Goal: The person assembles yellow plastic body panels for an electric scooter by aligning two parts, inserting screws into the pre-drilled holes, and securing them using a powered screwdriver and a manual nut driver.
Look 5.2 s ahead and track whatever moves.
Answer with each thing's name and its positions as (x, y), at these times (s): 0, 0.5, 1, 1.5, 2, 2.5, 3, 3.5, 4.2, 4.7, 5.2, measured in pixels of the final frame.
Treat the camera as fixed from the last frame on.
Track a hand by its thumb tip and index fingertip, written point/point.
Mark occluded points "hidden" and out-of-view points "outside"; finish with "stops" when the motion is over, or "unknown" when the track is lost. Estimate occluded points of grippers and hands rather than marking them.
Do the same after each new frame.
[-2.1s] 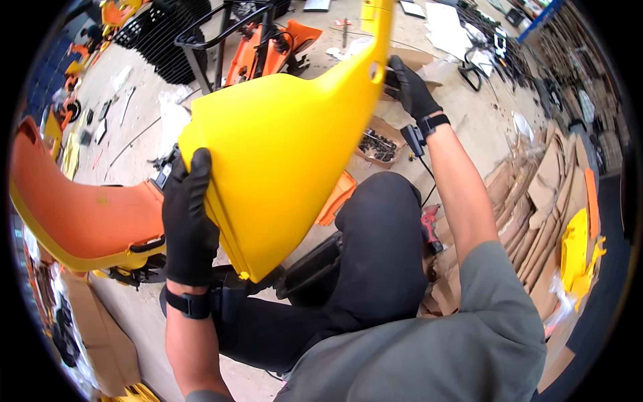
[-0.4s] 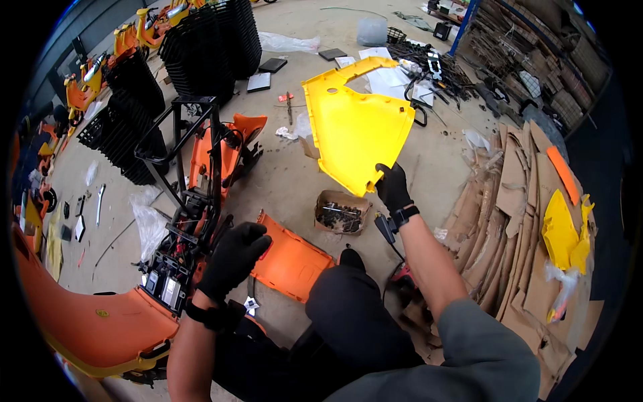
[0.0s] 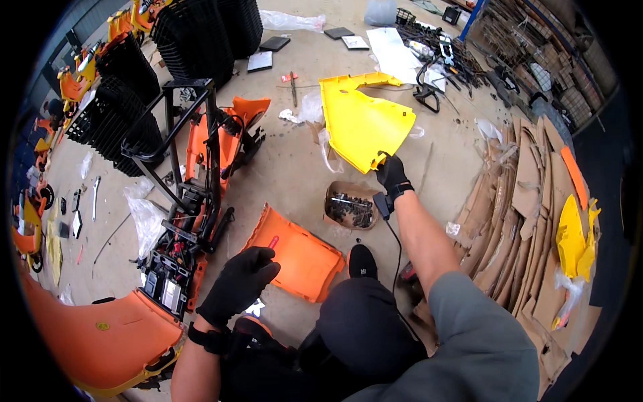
large yellow plastic body panel: (360, 121) (358, 119) (358, 119) (358, 119) (358, 119) (358, 119) (358, 119) (364, 120) (292, 124) (285, 150) (265, 175)
left hand: (276, 268)/(272, 256) (281, 280)/(278, 267) (304, 292)/(304, 277) (288, 269)/(283, 268) (282, 267)/(273, 272) (281, 270)/(272, 272) (283, 277)/(277, 276) (268, 278)/(271, 273) (199, 188)/(228, 177) (210, 208)/(211, 194) (202, 260)/(196, 249)
right hand: (375, 159)/(375, 151) (399, 153)/(392, 157) (492, 197)/(484, 201) (553, 243)/(545, 252) (560, 244)/(551, 236) (558, 238)/(554, 229) (442, 171)/(427, 178) (377, 147)/(374, 140) (260, 185)/(255, 181) (249, 214)/(245, 206) (353, 162)/(337, 176)

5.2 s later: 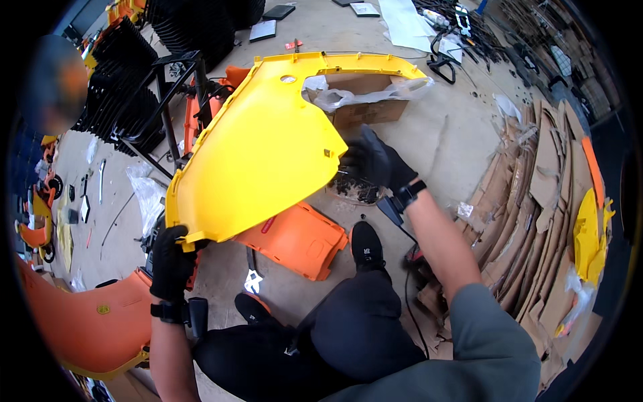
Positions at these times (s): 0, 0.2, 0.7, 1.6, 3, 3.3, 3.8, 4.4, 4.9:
large yellow plastic body panel: (263, 146) (255, 158) (224, 188) (221, 236) (228, 226) (236, 240) (242, 247) (240, 243) (242, 238)
left hand: (196, 238)/(189, 226) (184, 259)/(175, 250) (150, 298)/(145, 280) (172, 304)/(174, 298) (185, 286)/(188, 276) (210, 302)/(216, 298) (230, 304)/(239, 301) (231, 305)/(238, 299) (223, 302)/(229, 299)
right hand: (361, 131)/(343, 146) (334, 117)/(314, 135) (310, 114)/(295, 120) (279, 190)/(268, 203) (348, 161)/(350, 150) (348, 162)/(351, 153) (354, 173)/(353, 164) (360, 169)/(360, 162) (376, 183)/(379, 181)

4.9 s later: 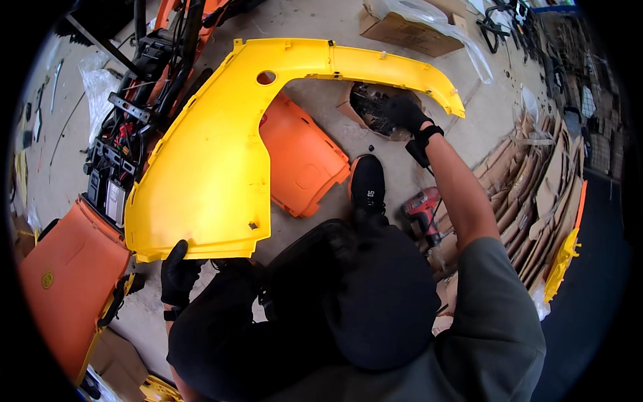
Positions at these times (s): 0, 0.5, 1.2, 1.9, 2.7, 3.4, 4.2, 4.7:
large yellow plastic body panel: (213, 153) (218, 148) (216, 147) (224, 159) (216, 155) stops
left hand: (181, 241)/(189, 235) (177, 242)/(186, 240) (181, 247)/(187, 240) (202, 244)/(212, 234) (226, 196)/(229, 180) (263, 180)/(267, 179) (264, 176)/(268, 181) (260, 177)/(262, 181)
right hand: (386, 112)/(389, 111) (384, 107)/(386, 107) (389, 158)/(387, 162) (382, 160)/(385, 156) (289, 172)/(279, 155) (277, 180)/(271, 158) (278, 184)/(271, 162) (274, 182)/(269, 165)

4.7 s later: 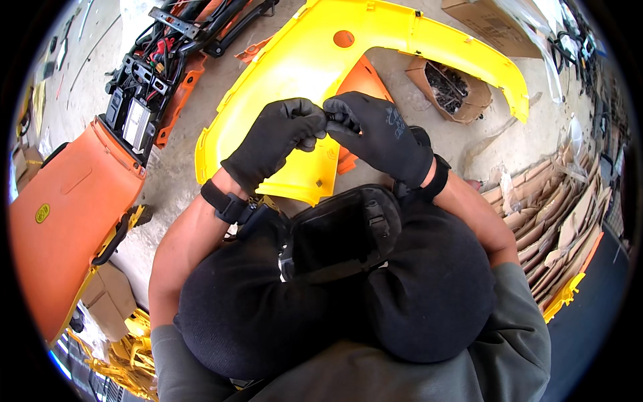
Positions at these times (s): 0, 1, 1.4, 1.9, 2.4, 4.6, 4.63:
left hand: (319, 121)/(320, 126) (318, 109)/(327, 116) (321, 114)/(330, 119) (320, 110)/(331, 115) (322, 118)/(328, 116) (341, 125)/(350, 100) (341, 127)/(350, 101)
right hand: (335, 130)/(334, 110) (338, 119)/(334, 99) (339, 118)/(336, 100) (341, 118)/(342, 102) (343, 117)/(338, 106) (350, 110)/(342, 119) (350, 111)/(343, 120)

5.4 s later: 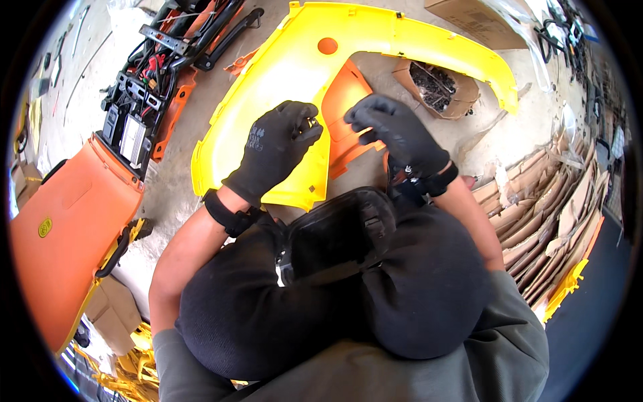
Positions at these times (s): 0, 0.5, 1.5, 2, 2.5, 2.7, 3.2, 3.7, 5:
large yellow plastic body panel: (266, 90) (266, 90) (289, 114) (283, 115) (378, 170) (400, 185) (456, 282) (443, 335) (464, 285)
small black metal clip: hidden hidden hidden hidden hidden hidden (518, 262) (499, 313) hidden
left hand: (318, 133)/(316, 118) (329, 141)/(332, 114) (254, 83)/(241, 71) (250, 110)/(247, 96) (367, 146)/(374, 91) (373, 148)/(384, 119) (389, 198)/(399, 184) (385, 235)/(385, 226) (369, 224)/(417, 160)
right hand: (365, 109)/(355, 112) (356, 123)/(349, 128) (399, 50)/(398, 51) outside/(373, 2) (472, 124)/(458, 105) (482, 147)/(473, 127) (534, 278)/(541, 255) (521, 321)/(531, 302) (511, 377)/(537, 333)

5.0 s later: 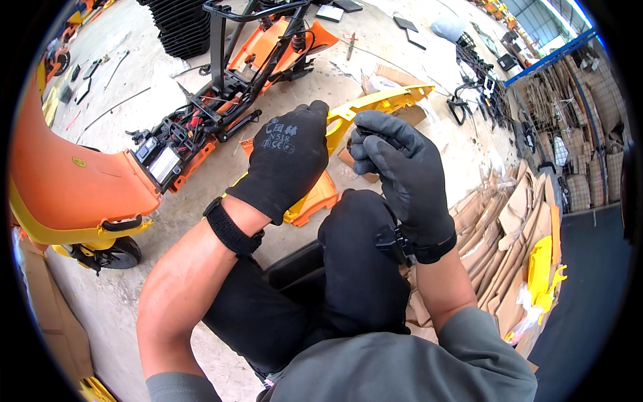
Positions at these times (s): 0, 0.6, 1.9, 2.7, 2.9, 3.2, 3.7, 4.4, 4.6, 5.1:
large yellow plastic body panel: (337, 123) (344, 119) (331, 135) (328, 132) (324, 146) (325, 148) (331, 137) (348, 160) (349, 162) (352, 157)
small black metal clip: hidden hidden hidden hidden hidden hidden (347, 127) (363, 179) (364, 180) (366, 171)
left hand: (315, 133)/(322, 114) (326, 134)/(323, 126) (317, 131)/(320, 125) (320, 132)/(317, 124) (320, 134)/(316, 126) (320, 134)/(316, 124) (309, 143)/(323, 114) (319, 174)/(339, 135) (320, 173)/(342, 136) (324, 169)/(341, 140)
right hand: (376, 136)/(363, 119) (370, 137)/(375, 122) (342, 129)/(347, 111) (334, 121)/(351, 108) (336, 123)/(352, 110) (342, 123)/(354, 110) (357, 150)/(371, 106) (363, 192)/(373, 157) (360, 184)/(368, 153) (362, 175)/(366, 151)

